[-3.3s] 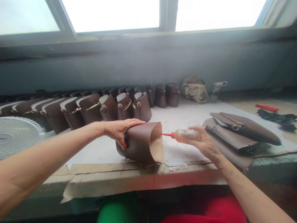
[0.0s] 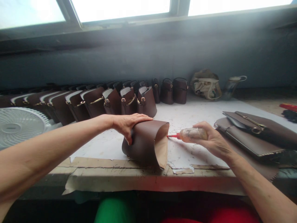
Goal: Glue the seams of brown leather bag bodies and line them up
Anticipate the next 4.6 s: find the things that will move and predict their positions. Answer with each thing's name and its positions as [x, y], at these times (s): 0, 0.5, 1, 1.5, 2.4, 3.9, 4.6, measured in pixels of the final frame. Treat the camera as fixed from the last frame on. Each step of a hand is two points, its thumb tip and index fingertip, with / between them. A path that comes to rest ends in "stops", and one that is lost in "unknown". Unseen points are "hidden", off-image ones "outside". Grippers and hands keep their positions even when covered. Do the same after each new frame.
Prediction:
brown leather bag body: [147, 143] [147, 143] [148, 145] [148, 149] [149, 151] [148, 155] [146, 158]
glue bottle with red nozzle: [192, 135] [192, 135] [197, 141] [200, 142] [201, 151] [204, 154] [205, 163]
left hand: [129, 144]/[152, 120] [130, 144]/[153, 120] [129, 145]/[153, 121] [126, 149]/[152, 123] [125, 153]/[152, 125] [124, 158]/[151, 130] [122, 158]/[148, 134]
right hand: [188, 138]/[193, 127] [189, 140]/[194, 129] [192, 143]/[197, 133] [198, 147]/[203, 136] [197, 153]/[201, 142] [203, 159]/[207, 148] [205, 167]/[207, 155]

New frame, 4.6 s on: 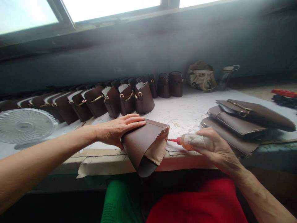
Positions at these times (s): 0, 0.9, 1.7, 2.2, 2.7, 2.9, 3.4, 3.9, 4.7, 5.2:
brown leather bag body: [146, 144] [145, 145] [145, 146] [144, 147] [143, 148] [143, 150] [141, 151] [141, 151] stops
glue bottle with red nozzle: [195, 142] [196, 148] [197, 149] [199, 161] [198, 159] [198, 168] [199, 162] [201, 159] [197, 174] [196, 181]
left hand: [125, 146]/[145, 123] [123, 146]/[144, 124] [122, 148]/[143, 127] [121, 149]/[142, 129] [122, 150]/[140, 132] [123, 151]/[139, 135] [121, 149]/[136, 140] [119, 149]/[135, 142] [118, 152]/[133, 147] [118, 153]/[133, 147]
right hand: [195, 146]/[197, 136] [196, 152]/[199, 141] [196, 153]/[199, 142] [198, 162]/[198, 149] [198, 166]/[200, 152] [197, 170]/[197, 155] [199, 168]/[202, 155] [200, 162]/[204, 150] [197, 179]/[200, 165] [196, 184]/[199, 170]

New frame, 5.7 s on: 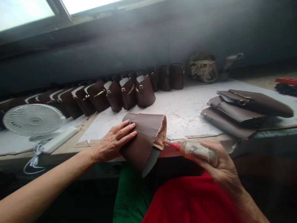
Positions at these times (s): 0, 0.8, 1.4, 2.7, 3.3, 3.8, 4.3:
brown leather bag body: [143, 141] [143, 140] [143, 139] [143, 140] [141, 140] [139, 142] [137, 143]
glue bottle with red nozzle: [197, 152] [194, 157] [195, 159] [193, 170] [194, 172] [193, 179] [194, 175]
left hand: [127, 145]/[136, 133] [129, 149]/[136, 133] [129, 151]/[135, 134] [124, 151]/[133, 138] [124, 152]/[131, 142] [126, 155]/[127, 147] [127, 155]/[119, 151]
right hand: [196, 156]/[201, 146] [193, 162]/[196, 151] [194, 165]/[197, 153] [192, 173]/[194, 160] [192, 177]/[195, 163] [192, 183]/[195, 168] [191, 180]/[195, 165]

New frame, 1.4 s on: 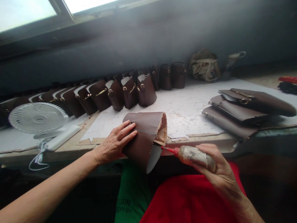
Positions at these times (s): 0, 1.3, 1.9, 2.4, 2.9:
brown leather bag body: [144, 138] [144, 138] [142, 138] [140, 140] [138, 141]
glue bottle with red nozzle: [195, 157] [193, 168] [194, 169] [194, 177] [194, 173]
left hand: [130, 149]/[136, 132] [125, 149]/[134, 136] [125, 150]/[132, 140] [128, 153]/[129, 145] [129, 153]/[121, 148]
right hand: [195, 163]/[198, 152] [193, 170]/[195, 158] [193, 174]/[196, 161] [192, 180]/[196, 166] [192, 177]/[196, 163]

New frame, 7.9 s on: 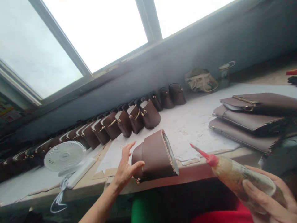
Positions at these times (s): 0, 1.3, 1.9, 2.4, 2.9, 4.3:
brown leather bag body: [155, 157] hidden [147, 161] [147, 160] [145, 157] [147, 156]
glue bottle with red nozzle: [239, 178] [235, 176] [215, 167] [210, 153] [200, 149] [198, 155]
right hand: [243, 174]/[247, 169] [240, 176]/[245, 168] [211, 168]/[218, 157] [202, 153]/[213, 146] [195, 151]/[201, 141] [193, 155]/[195, 145]

